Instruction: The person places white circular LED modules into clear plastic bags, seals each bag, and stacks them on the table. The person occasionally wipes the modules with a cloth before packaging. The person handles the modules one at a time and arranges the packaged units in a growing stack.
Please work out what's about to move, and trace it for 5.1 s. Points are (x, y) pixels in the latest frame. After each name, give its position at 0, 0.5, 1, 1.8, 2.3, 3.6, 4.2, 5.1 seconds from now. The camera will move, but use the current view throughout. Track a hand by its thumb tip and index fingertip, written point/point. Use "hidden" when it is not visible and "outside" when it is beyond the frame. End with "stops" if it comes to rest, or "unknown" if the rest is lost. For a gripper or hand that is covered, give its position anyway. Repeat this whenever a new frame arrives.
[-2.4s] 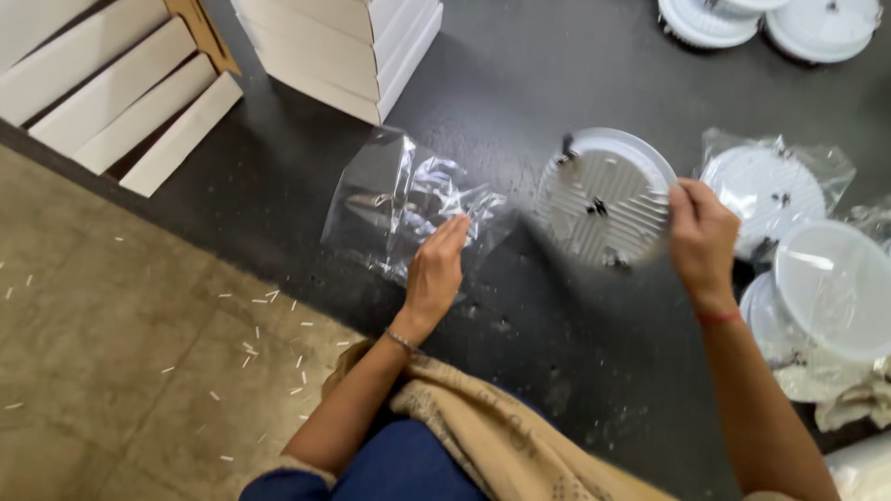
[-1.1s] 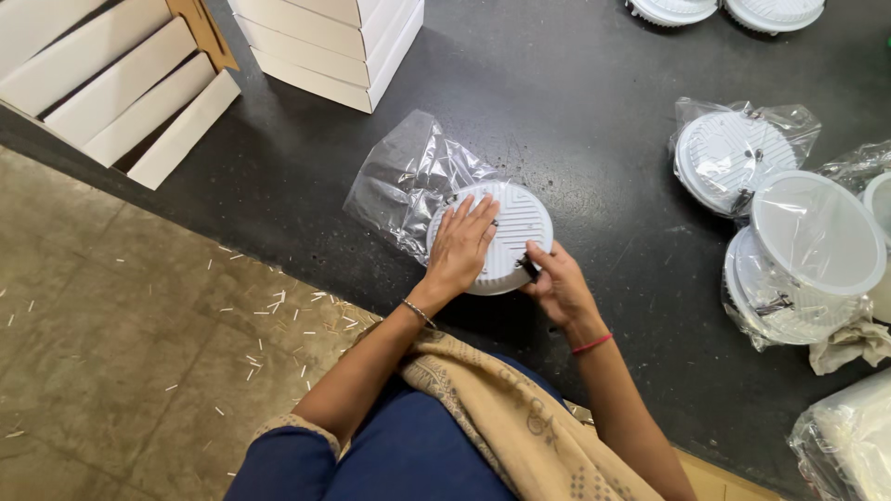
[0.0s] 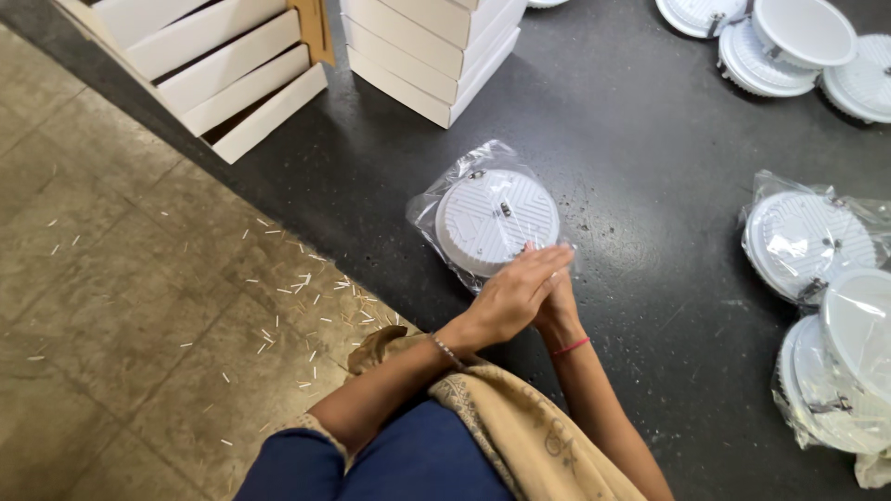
white round LED module: (498, 223) (511, 220) (514, 209) (534, 329) (538, 339) (529, 339) (530, 335) (584, 335)
clear plastic bag: (487, 216) (513, 216) (514, 209) (546, 310) (550, 329) (538, 335) (534, 334) (582, 333)
left hand: (557, 280)/(570, 255) (470, 278)/(496, 214) (506, 235)/(540, 220) (538, 282)/(542, 269) (578, 281)/(575, 263) (576, 300)/(573, 270) (549, 289)/(568, 298) (558, 254)/(582, 235)
right hand: (548, 243)/(530, 241) (551, 232)/(545, 218) (569, 237)/(576, 219) (587, 300)/(565, 283) (568, 314)/(568, 281) (573, 298)/(572, 283) (572, 300)/(574, 290) (630, 347)/(664, 337)

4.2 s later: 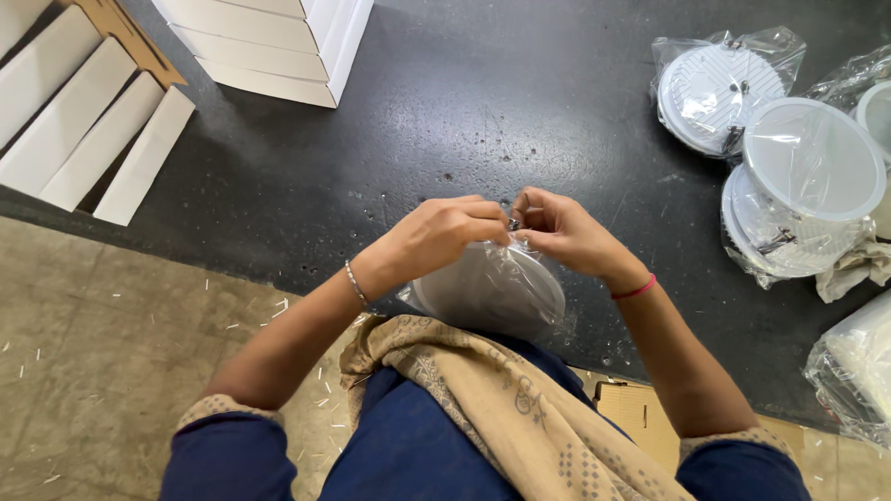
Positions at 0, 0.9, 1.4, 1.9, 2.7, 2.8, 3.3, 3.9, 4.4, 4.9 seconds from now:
white round LED module: (490, 285) (540, 266) (840, 141) (828, 162) stops
clear plastic bag: (493, 283) (537, 265) (840, 141) (828, 162) stops
clear plastic bag: hidden hidden hidden hidden hidden hidden (877, 400) (822, 414) (760, 363) (611, 299)
left hand: (484, 238)/(504, 239) (477, 201)/(491, 173) (443, 232)/(444, 205) (534, 270)/(542, 248) (704, 431)/(716, 425) (693, 426)/(703, 420) (704, 437)/(716, 432) (737, 419)/(794, 392) (666, 288)/(672, 274) (533, 203)/(540, 199)
right hand: (514, 238)/(513, 227) (577, 262)/(605, 240) (779, 184)/(807, 166) (764, 304)/(778, 304) (834, 357)/outside (823, 363)/outside (820, 405)/(843, 387) (729, 396)/(728, 386) (888, 349)/(863, 350) (730, 275)/(732, 256)

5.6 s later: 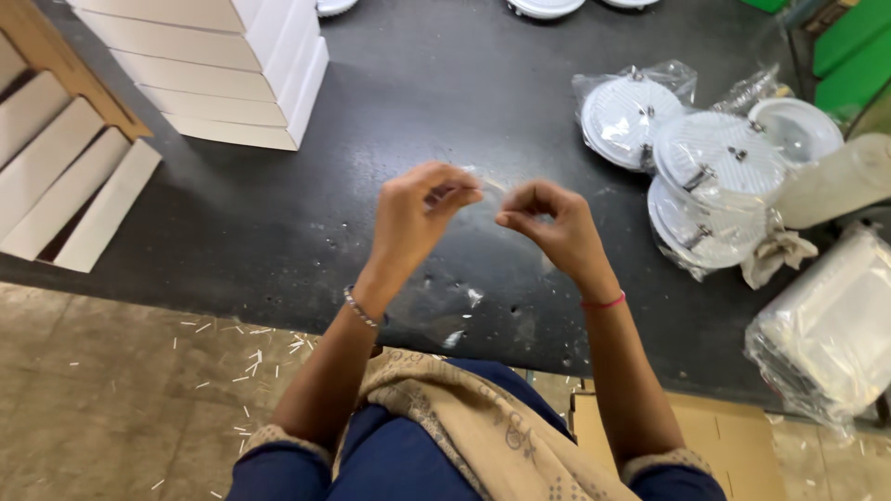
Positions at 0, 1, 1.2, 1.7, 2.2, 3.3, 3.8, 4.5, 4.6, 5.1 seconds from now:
clear plastic bag: (476, 257) (450, 208) (453, 216) (432, 259) (456, 204) (388, 211) (330, 211) (337, 196) (325, 186) (348, 173)
left hand: (481, 192)/(475, 181) (400, 174)/(396, 174) (399, 195)/(410, 203) (427, 161)/(443, 181) (445, 210)/(467, 208) (314, 203)/(311, 194) (407, 245)/(356, 185) (383, 222)/(387, 203) (380, 221)/(386, 205) (400, 203)/(394, 194)
right hand: (499, 217)/(509, 205) (499, 170)/(501, 169) (495, 173)/(493, 179) (483, 197)/(468, 184) (470, 187)/(470, 118) (409, 257)/(415, 181) (411, 262)/(417, 184) (426, 198)/(430, 196) (440, 156)/(443, 157) (454, 36)/(462, 61)

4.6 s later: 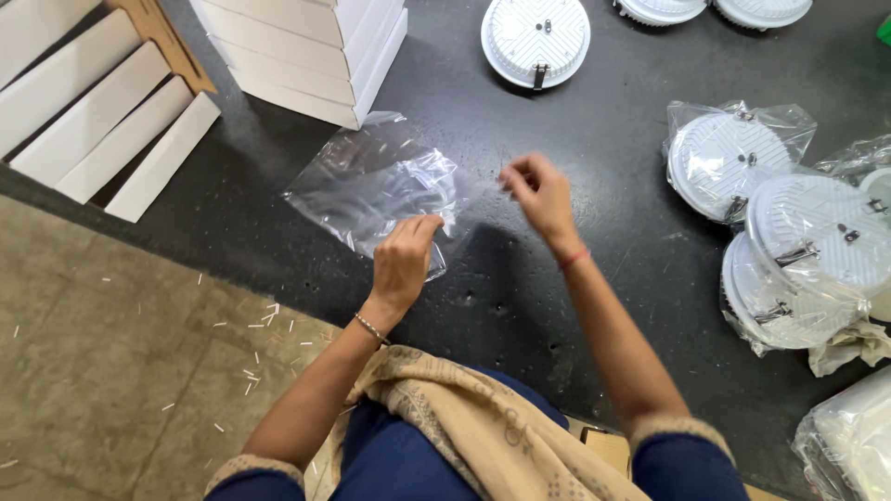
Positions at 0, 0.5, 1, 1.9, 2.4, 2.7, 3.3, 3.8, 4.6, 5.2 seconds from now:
clear plastic bag: (379, 188) (406, 180) (416, 172) (397, 210) (408, 218) (423, 217) (438, 245) (438, 251) (496, 273) (510, 302)
white round LED module: (536, 36) (538, 27) (581, 110) (509, 282) (491, 265) (489, 258) (439, 251) (431, 243) (480, 310) (498, 328)
left hand: (428, 235)/(438, 221) (454, 221)/(450, 212) (461, 220)/(465, 212) (461, 269)/(494, 227) (483, 287)/(513, 231) (503, 293)/(525, 241) (502, 335)/(540, 276) (419, 289)/(447, 262) (461, 273)/(462, 253) (510, 268)/(509, 253)
right hand: (504, 173)/(507, 174) (545, 37)/(546, 63) (618, 128)/(611, 118) (553, 294)/(555, 274) (532, 281)/(540, 262) (530, 272)/(535, 258) (498, 260)/(487, 242) (490, 249)/(478, 236) (551, 271)/(528, 266) (532, 293)/(514, 279)

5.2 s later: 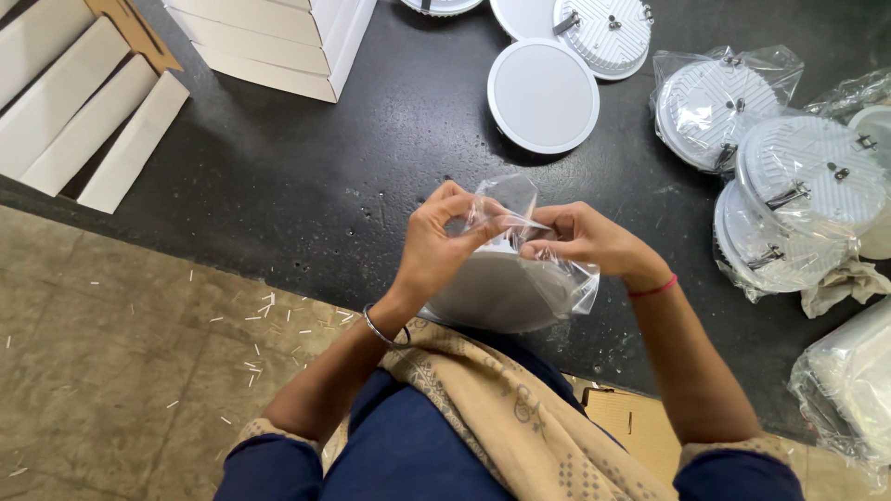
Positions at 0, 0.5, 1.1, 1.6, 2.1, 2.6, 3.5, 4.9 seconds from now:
clear plastic bag: (508, 262) (511, 283) (513, 290) (482, 281) (500, 286) (489, 292) (486, 279) (643, 209)
white round LED module: (498, 285) (499, 293) (499, 296) (482, 285) (492, 295) (486, 294) (488, 280) (647, 210)
white round LED module: (543, 96) (543, 96) (543, 96) (543, 96) (543, 96) (543, 96) (543, 96) (500, 133)
left hand: (506, 226)/(504, 212) (511, 240)/(503, 226) (521, 258)/(526, 240) (591, 298)/(552, 255) (527, 251)/(525, 221) (504, 248)/(519, 244) (472, 203)/(484, 193) (464, 159)/(447, 141)
right hand: (529, 252)/(510, 240) (524, 277)/(508, 248) (537, 256)/(517, 224) (528, 232)/(519, 230) (530, 233)/(519, 225) (525, 246)/(525, 250) (533, 249)/(545, 236) (643, 226)/(679, 178)

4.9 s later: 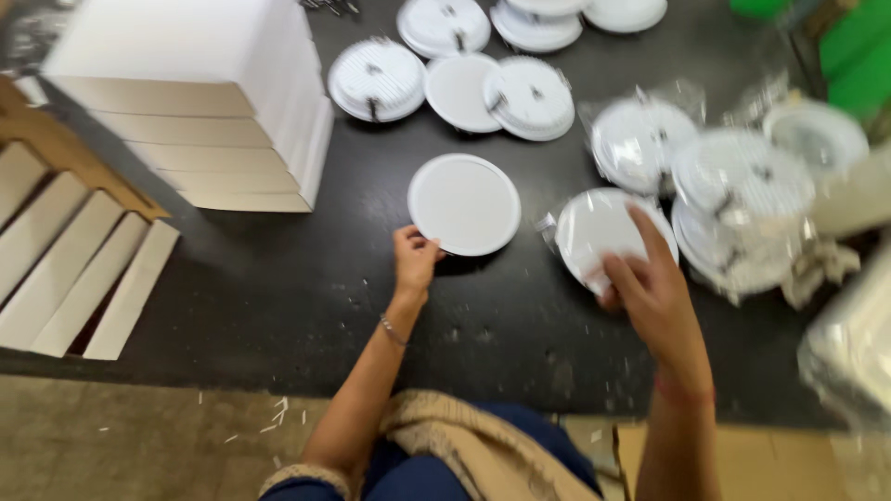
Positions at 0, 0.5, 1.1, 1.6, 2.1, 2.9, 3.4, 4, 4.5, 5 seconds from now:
white round LED module: (464, 205) (455, 255) stops
left hand: (439, 232)/(421, 219) (385, 312)/(368, 298) (620, 353)/(609, 324) (671, 387)/(667, 364) (776, 445)/(781, 427) (809, 391)/(844, 374) (814, 397)/(871, 381) (823, 396)/(869, 381) (842, 393)/(873, 367) (817, 400)/(850, 360)
right hand: (607, 261)/(627, 211) (632, 323)/(630, 307) (829, 375)/(884, 358) (858, 388)/(866, 364) (884, 352)/outside (853, 381)/(862, 377) (856, 385)/(882, 388) (837, 393)/(829, 389) (862, 399)/outside (820, 389)/(816, 393)

